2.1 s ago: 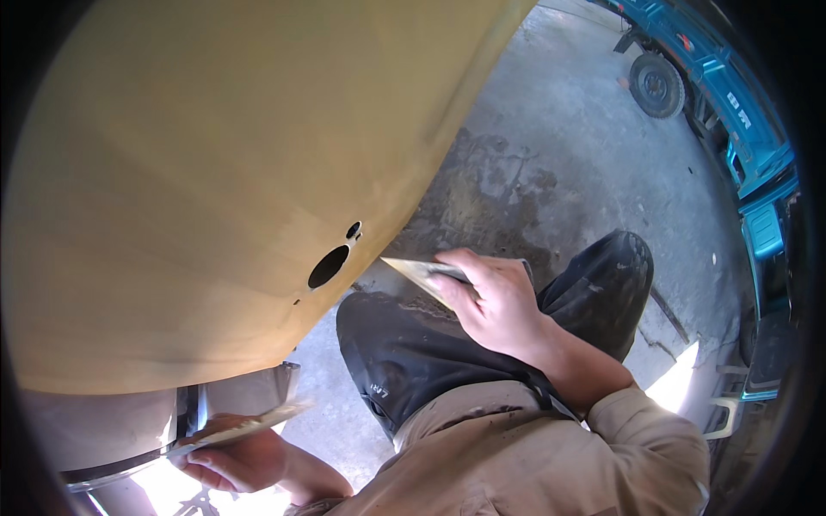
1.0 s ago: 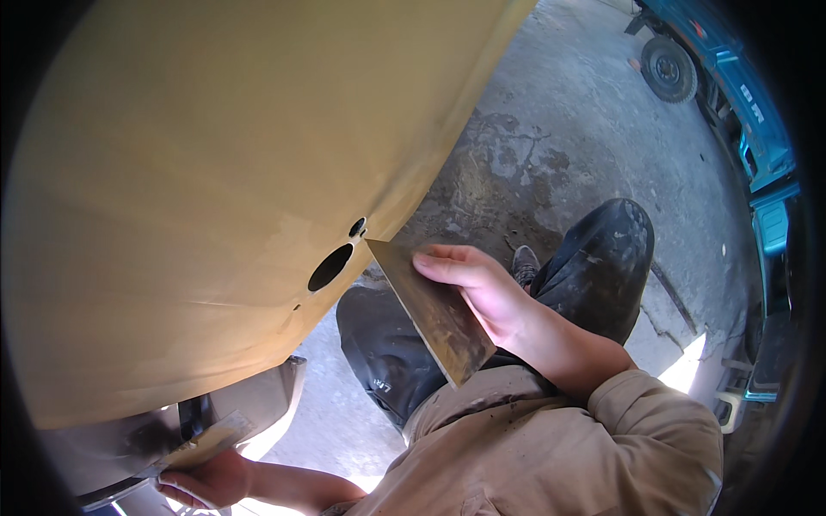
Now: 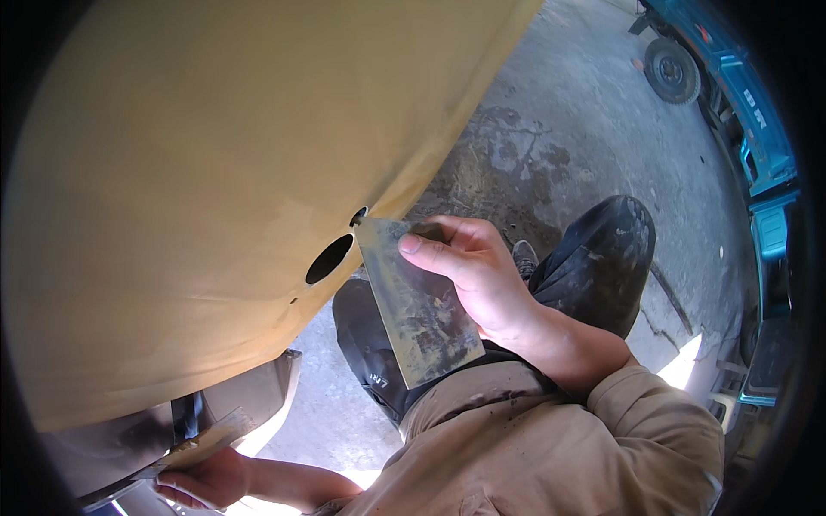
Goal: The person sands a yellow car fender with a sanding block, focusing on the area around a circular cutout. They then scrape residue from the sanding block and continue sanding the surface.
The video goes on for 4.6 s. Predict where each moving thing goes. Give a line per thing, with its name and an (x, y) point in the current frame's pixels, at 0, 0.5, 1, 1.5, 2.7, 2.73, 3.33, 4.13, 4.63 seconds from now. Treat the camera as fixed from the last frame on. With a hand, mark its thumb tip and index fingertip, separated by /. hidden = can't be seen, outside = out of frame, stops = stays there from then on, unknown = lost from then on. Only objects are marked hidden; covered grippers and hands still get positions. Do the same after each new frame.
worn metal putty scraper: (416, 299) (420, 297) (427, 296) (422, 313) (409, 319) (409, 322) (402, 310) (381, 232) (450, 285)
right hand: (408, 242)/(396, 246) (401, 253)/(378, 273) (423, 240)/(410, 240) (401, 245)/(376, 239) (394, 251)/(371, 249) (395, 252)/(371, 250) (392, 246)/(373, 247) (418, 273)/(408, 248) (443, 268)/(438, 250)

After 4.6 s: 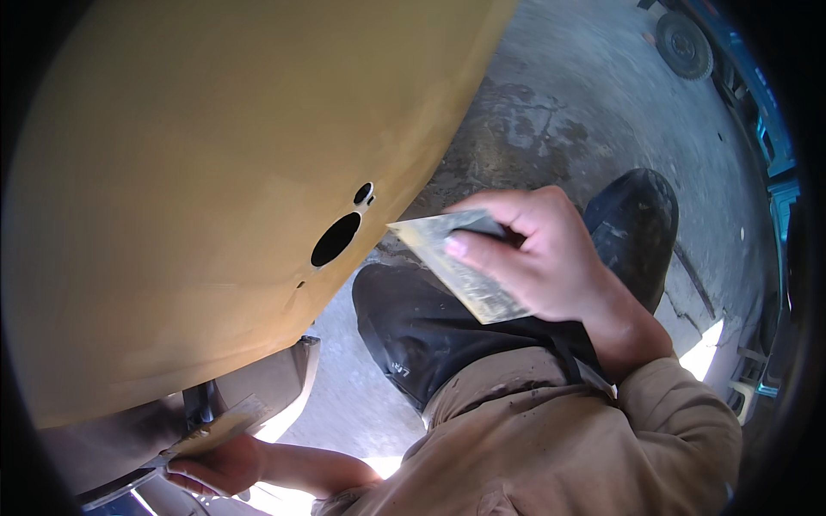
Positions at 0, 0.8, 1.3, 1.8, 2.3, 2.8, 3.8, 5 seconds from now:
worn metal putty scraper: (462, 262) (414, 273) (372, 309) (357, 297) (357, 299) (372, 320) (427, 338) (361, 305)
metal blade with yellow putty: (213, 431) (213, 437) (226, 429) (226, 432) (227, 432) (230, 436) (230, 439) (231, 431)
left hand: (171, 468)/(160, 454) (169, 472)/(160, 456) (175, 477)/(163, 459) (176, 476)/(165, 454) (176, 478)/(166, 455) (178, 480)/(171, 461) stops
right hand: (453, 244)/(449, 226) (428, 285)/(416, 280) (391, 314)/(397, 305) (377, 304)/(370, 291) (374, 308)/(370, 296) (363, 298)/(369, 288) (399, 288)/(376, 307) (376, 309)/(374, 295)

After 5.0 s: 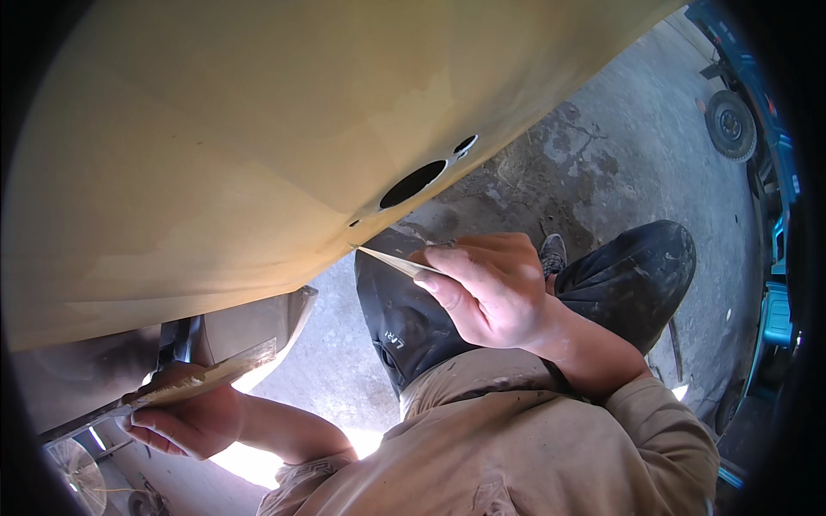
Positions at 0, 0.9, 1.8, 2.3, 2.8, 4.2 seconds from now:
worn metal putty scraper: (410, 267) (435, 286) (491, 247) (536, 277) (435, 294) (28, 198)
metal blade with yellow putty: (203, 378) (209, 379) (402, 360) (362, 323) (298, 374) (224, 410)
left hand: (137, 425)/(126, 405) (146, 419)/(129, 404) (294, 344)/(303, 313) (261, 385)/(228, 339) (255, 420)/(218, 369) (186, 410)/(214, 377)
right hand: (424, 276)/(430, 259) (464, 292)/(468, 274) (505, 296)/(497, 289) (520, 327)/(553, 302) (406, 381)/(379, 365) (88, 227)/(30, 223)

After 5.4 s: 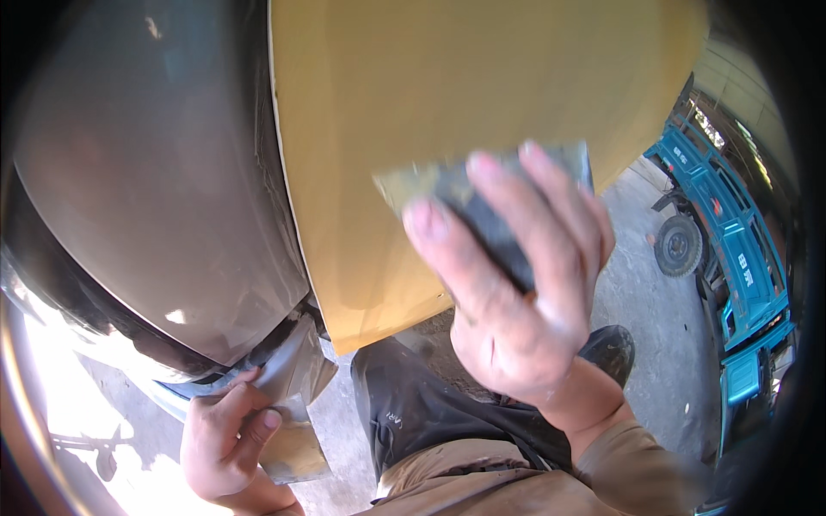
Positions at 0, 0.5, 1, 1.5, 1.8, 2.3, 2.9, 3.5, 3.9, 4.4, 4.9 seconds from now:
worn metal putty scraper: (484, 206) (426, 245) (393, 335) (478, 271) (443, 264) (417, 348) (491, 358) (473, 349) (484, 317) (454, 230) (432, 312)
metal blade with yellow putty: (290, 448) (286, 438) (288, 439) (281, 439) (281, 444) (275, 454) (362, 389) (332, 437) (283, 406) (324, 418) (308, 440)
left hand: (273, 415)/(264, 413) (265, 404)/(249, 406) (265, 404)/(253, 392) (253, 400)/(242, 411) (253, 412)/(243, 400) (240, 412)/(238, 410) (296, 445)/(257, 395) (301, 460)/(248, 423) (226, 456)/(202, 425) (260, 439)/(249, 420) (245, 454)/(236, 431)
right hand: (438, 257)/(415, 221) (375, 286)/(353, 257) (352, 357)/(349, 343) (439, 297)/(436, 273) (395, 284)/(393, 266) (405, 374)/(393, 361) (473, 414)/(472, 391) (435, 413)/(441, 394) (440, 374)/(445, 356) (401, 255)/(407, 227) (382, 337)/(382, 317)

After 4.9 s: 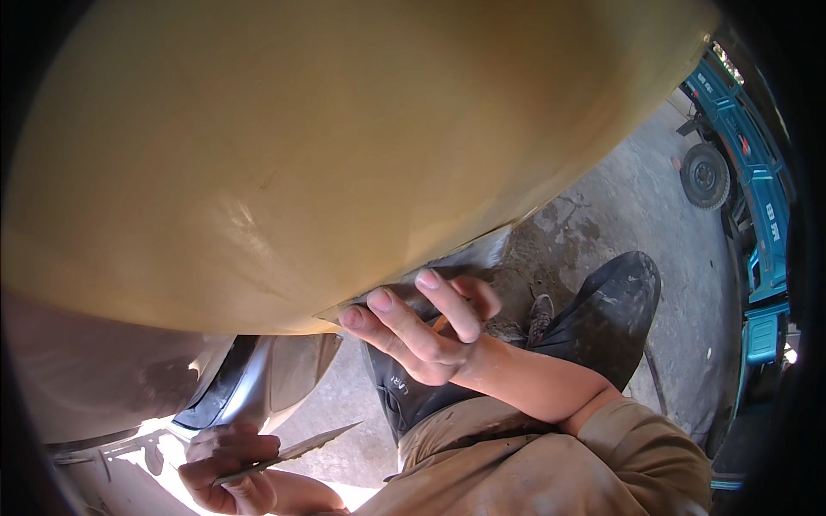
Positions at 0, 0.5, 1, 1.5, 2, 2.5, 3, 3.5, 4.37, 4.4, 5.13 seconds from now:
worn metal putty scraper: (419, 286) (478, 306) (399, 247) (413, 297) (461, 302) (452, 235) (437, 276) (468, 204) (647, 327) (653, 330) (632, 421)
metal blade with yellow putty: (290, 453) (271, 453) (272, 456) (267, 466) (267, 445) (269, 445) (272, 454) (307, 458) (572, 305) (581, 306) (675, 369)
left hand: (226, 483)/(220, 452) (204, 463)/(210, 444) (203, 471)/(207, 448) (201, 481)/(202, 452) (198, 457)/(191, 422) (186, 451)/(166, 418) (189, 464)/(169, 431) (238, 469)/(242, 446) (547, 267)/(549, 277) (560, 268)/(561, 277) (681, 345)/(676, 346)
right hand: (360, 321)/(348, 308) (419, 357)/(398, 349) (330, 319)/(262, 305) (375, 338)/(341, 332) (415, 343)/(405, 342) (376, 276)/(362, 262) (385, 305)/(375, 298) (426, 272)/(409, 228) (658, 344)/(663, 336) (663, 350)/(666, 341) (628, 425)/(632, 413)

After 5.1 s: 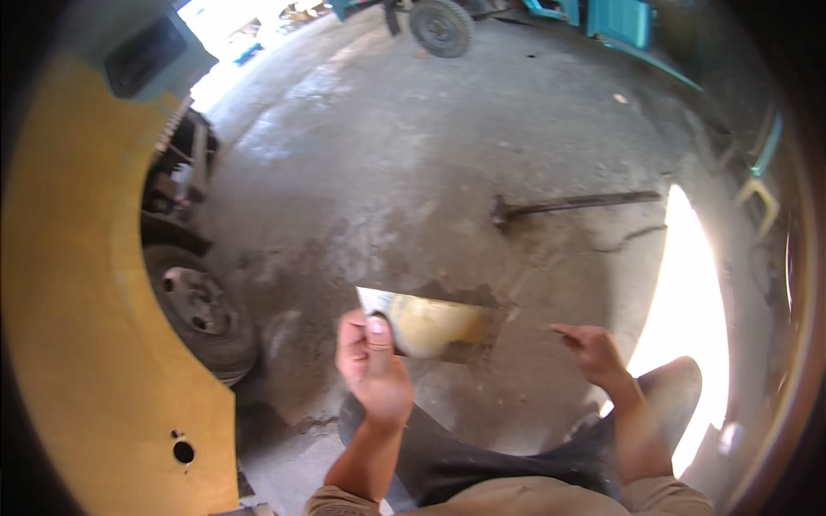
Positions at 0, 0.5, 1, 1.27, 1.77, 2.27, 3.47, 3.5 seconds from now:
worn metal putty scraper: (563, 334) (585, 288) (690, 229) (707, 232) (706, 286) (722, 228) (704, 223) (705, 221)
metal blade with yellow putty: (429, 326) (543, 328) (687, 325) (704, 295) (701, 263) (705, 289) (665, 158) (665, 157)
left hand: (370, 322)/(380, 320) (496, 297)/(513, 305) (671, 278)/(669, 294) (694, 247)/(689, 261) (697, 215)/(694, 230) (703, 250)/(695, 260) (642, 142)/(640, 145) (640, 141)/(638, 143)
right hand: (564, 342)/(551, 329) (583, 255)/(568, 265) (697, 203)/(653, 181) (716, 216)/(683, 196) (713, 261)/(688, 246) (735, 214)/(703, 184) (709, 192)/(693, 186) (715, 196)/(700, 189)

